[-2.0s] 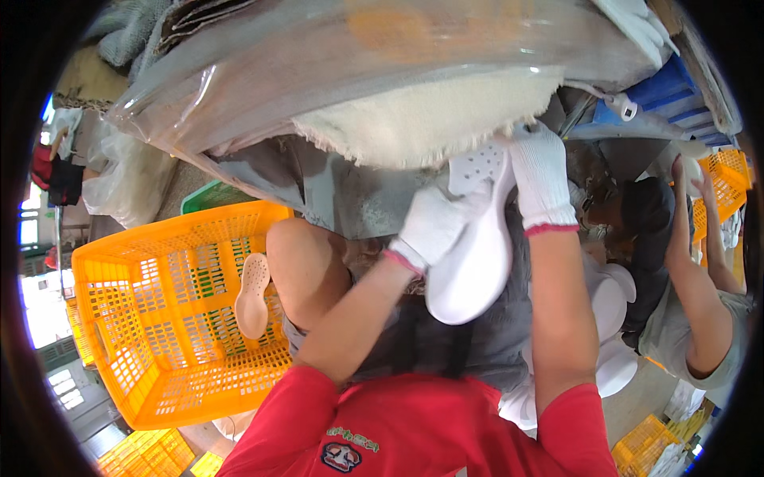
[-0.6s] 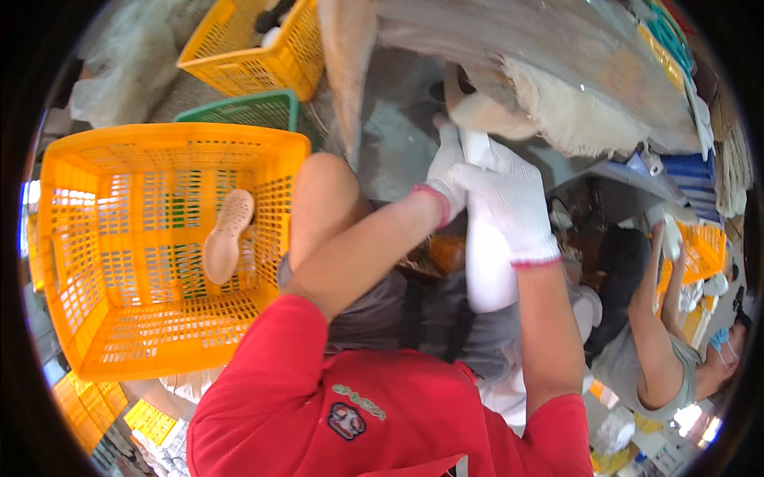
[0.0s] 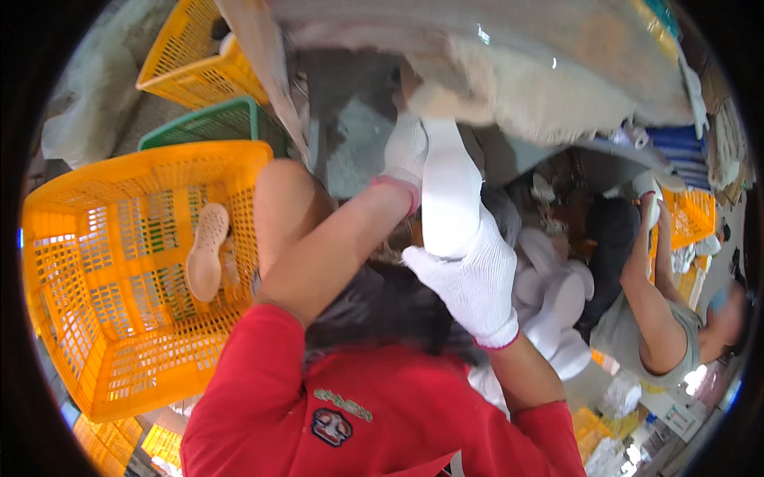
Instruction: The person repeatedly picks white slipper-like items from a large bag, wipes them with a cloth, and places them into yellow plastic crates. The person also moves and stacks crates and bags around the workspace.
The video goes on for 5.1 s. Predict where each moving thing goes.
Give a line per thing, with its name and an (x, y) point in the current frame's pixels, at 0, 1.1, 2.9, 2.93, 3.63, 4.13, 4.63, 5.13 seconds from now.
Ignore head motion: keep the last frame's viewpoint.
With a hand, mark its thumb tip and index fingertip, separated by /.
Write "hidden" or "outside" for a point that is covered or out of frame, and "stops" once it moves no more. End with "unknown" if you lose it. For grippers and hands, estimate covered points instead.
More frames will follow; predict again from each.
white shoe sole: (449, 191) (452, 208) (439, 218) (452, 221) (567, 315) (567, 318) (566, 321) hidden
white shoe sole: (207, 253) (207, 253) (207, 253) (207, 253) (204, 236) (202, 227) (153, 211) (505, 225)
left hand: (427, 101)/(448, 116) (421, 117)/(448, 118) (408, 136)/(414, 116) (426, 149)/(429, 125) (371, 145)/(382, 145) (192, 217)/(172, 229) (171, 195)/(164, 196) (502, 179)/(502, 177)
right hand: (418, 246)/(449, 201) (421, 185)/(434, 143) (435, 248)/(472, 202) (443, 260)/(481, 216) (528, 325)/(558, 320) (575, 312)/(584, 315) (363, 292)/(378, 246) (531, 307)/(571, 275)

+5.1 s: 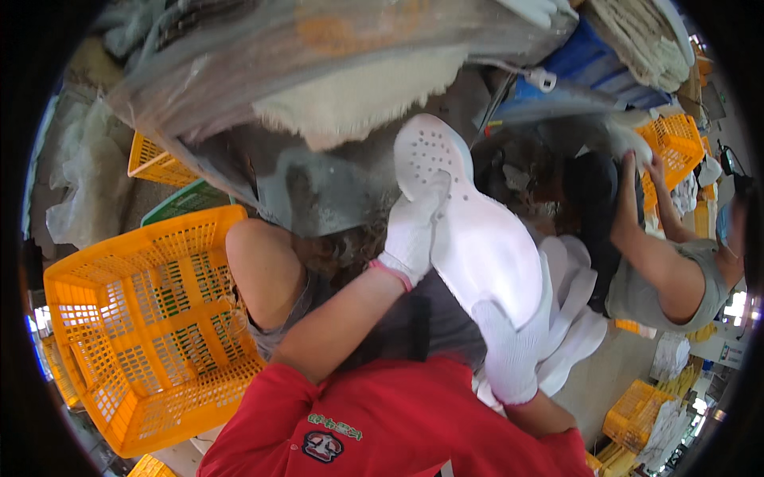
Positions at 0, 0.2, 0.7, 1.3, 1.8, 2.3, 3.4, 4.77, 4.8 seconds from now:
white shoe sole: (468, 224) (476, 182) (380, 171) (461, 157) (408, 136) (437, 211) (417, 232) (406, 219) (405, 223)
left hand: (433, 183)/(440, 181) (433, 130)/(446, 125) (356, 175)/(343, 160) (433, 127)/(430, 132) (385, 142)/(366, 135) (433, 158)/(425, 154) (360, 138)/(389, 145) (349, 148)/(376, 142) (350, 149)/(376, 143)
right hand: (484, 293)/(525, 251) (478, 230)/(511, 185) (433, 130)/(430, 128) (456, 187)/(514, 140) (435, 145)/(438, 126) (429, 154)/(434, 129) (360, 221)/(357, 176) (354, 193)/(363, 163) (355, 194)/(362, 167)

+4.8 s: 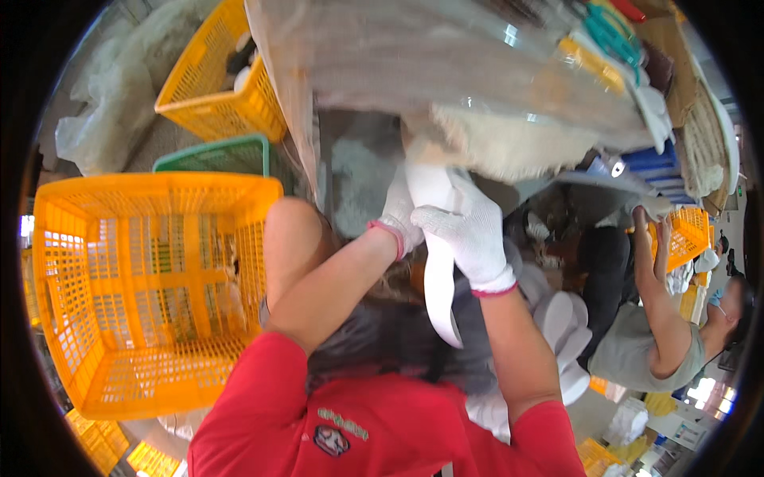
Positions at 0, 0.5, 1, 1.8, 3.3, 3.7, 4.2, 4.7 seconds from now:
white shoe sole: (437, 244) (445, 189) (455, 246) (389, 229) (532, 355) hidden hidden hidden
lined orange crate of white soles: (555, 340) (555, 340) (555, 340) (555, 340) (506, 358) (493, 407) stops
left hand: (415, 158)/(443, 161) (427, 151)/(434, 153) (421, 164)/(437, 159) (384, 160)/(400, 162) (380, 249)/(363, 265) (375, 251)/(357, 266) (328, 303)/(337, 293) (334, 328)/(320, 330)
right hand: (421, 208)/(430, 182) (439, 234)/(445, 205) (466, 281)/(464, 258) (446, 313)/(449, 284) (475, 273)/(473, 274) (469, 367)/(467, 369) (480, 270)/(492, 259) (472, 218)/(479, 211)

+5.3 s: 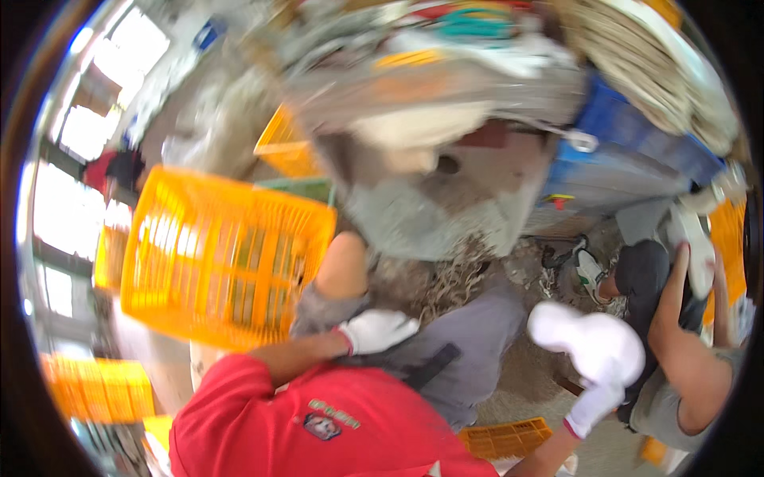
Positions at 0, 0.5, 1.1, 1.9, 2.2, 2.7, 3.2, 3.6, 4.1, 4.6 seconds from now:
white shoe sole: (587, 340) (574, 321) (512, 335) (350, 292) (242, 23) (247, 267) (264, 314) (313, 315) outside outside
cream shoe sole: hidden hidden hidden (656, 41) (593, 52) (229, 185) (259, 261) (348, 292) outside outside
round cloth buffing disc: hidden hidden hidden (619, 25) (619, 25) (617, 33) (522, 377) hidden outside outside
unlined orange plastic crate: (224, 260) (224, 260) (233, 247) (200, 187) stops
left hand: (404, 332)/(401, 326) (170, 312)/(162, 317) (212, 267)/(205, 265) (331, 305)/(341, 273) (256, 183)/(269, 94) (210, 295)/(256, 264) (237, 311)/(277, 304) (300, 313)/(339, 314) outside outside
right hand: (605, 363)/(596, 362) (597, 377)/(596, 367) (568, 353)/(573, 333) unknown

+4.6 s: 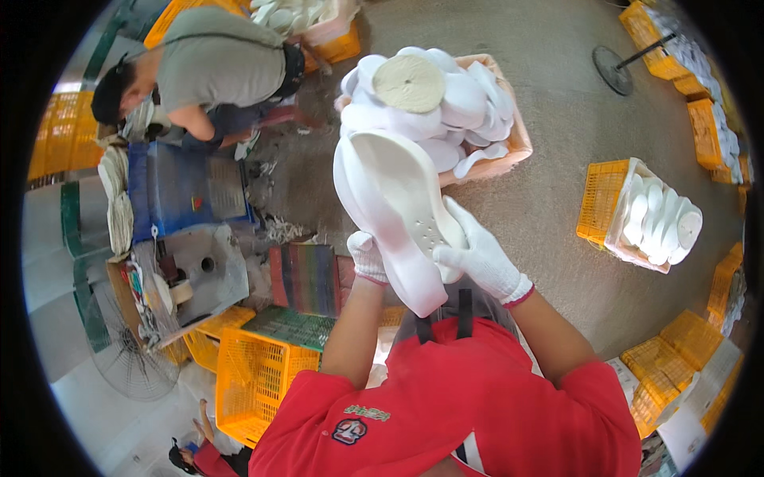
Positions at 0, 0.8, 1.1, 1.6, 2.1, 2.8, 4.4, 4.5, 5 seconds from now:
white shoe sole: (382, 233) (381, 92) (376, 94) (376, 94) (376, 94) (376, 94) (376, 94) (376, 94) hidden
cream shoe sole: (406, 200) (583, 198) (649, 239) (685, 241) (681, 234) stops
lined orange crate of white soles: (436, 119) (436, 119) (436, 119) (436, 119) (436, 119) (445, 150) (519, 336) (516, 345) (478, 450)
left hand: (360, 237)/(380, 203) (406, 66)/(376, 71) (383, 82)/(343, 94) (415, 181)/(383, 189) (419, 214)/(403, 199) (419, 209)/(414, 209) (557, 370)/(555, 369) (553, 378)/(551, 377) (549, 425)/(549, 424)
right hand: (440, 246)/(446, 205) (585, 226)/(585, 221) (642, 261)/(644, 259) (677, 247)/(675, 251) (630, 233)/(632, 228) (522, 143)/(528, 138) (573, 276)/(566, 266) (572, 287)/(565, 278) (505, 429)/(501, 423)

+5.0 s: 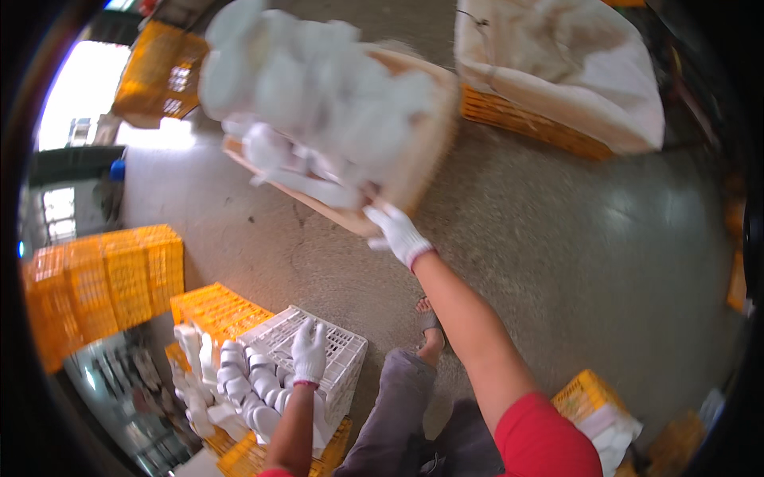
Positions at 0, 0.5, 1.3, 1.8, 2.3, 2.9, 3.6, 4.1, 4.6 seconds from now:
lined orange crate of white soles: (334, 119) (245, 55) stops
lined orange crate of cream soles: (597, 417) (597, 417) (572, 446) (573, 425) (536, 308) (427, 81) outside stops
empty cloth-lined orange crate: (559, 74) (559, 74) (559, 74) (559, 74) (559, 74) (559, 74) (559, 74) (593, 148) (705, 251)
left hand: (323, 325)/(316, 320) (487, 353)/(479, 346) (589, 413)/(591, 398) (529, 419)/(522, 411) (423, 318)/(420, 310) (333, 219)/(322, 205) (367, 269)/(355, 277) (517, 99)/(498, 93) (681, 198)/(665, 185)
right hand: (373, 209)/(377, 201) (510, 382)/(501, 370) outside (535, 476)/(531, 470) (545, 412)/(550, 404) (376, 188)/(373, 191) (579, 102)/(559, 123) (560, 214)/(558, 221) (689, 266)/(682, 264)

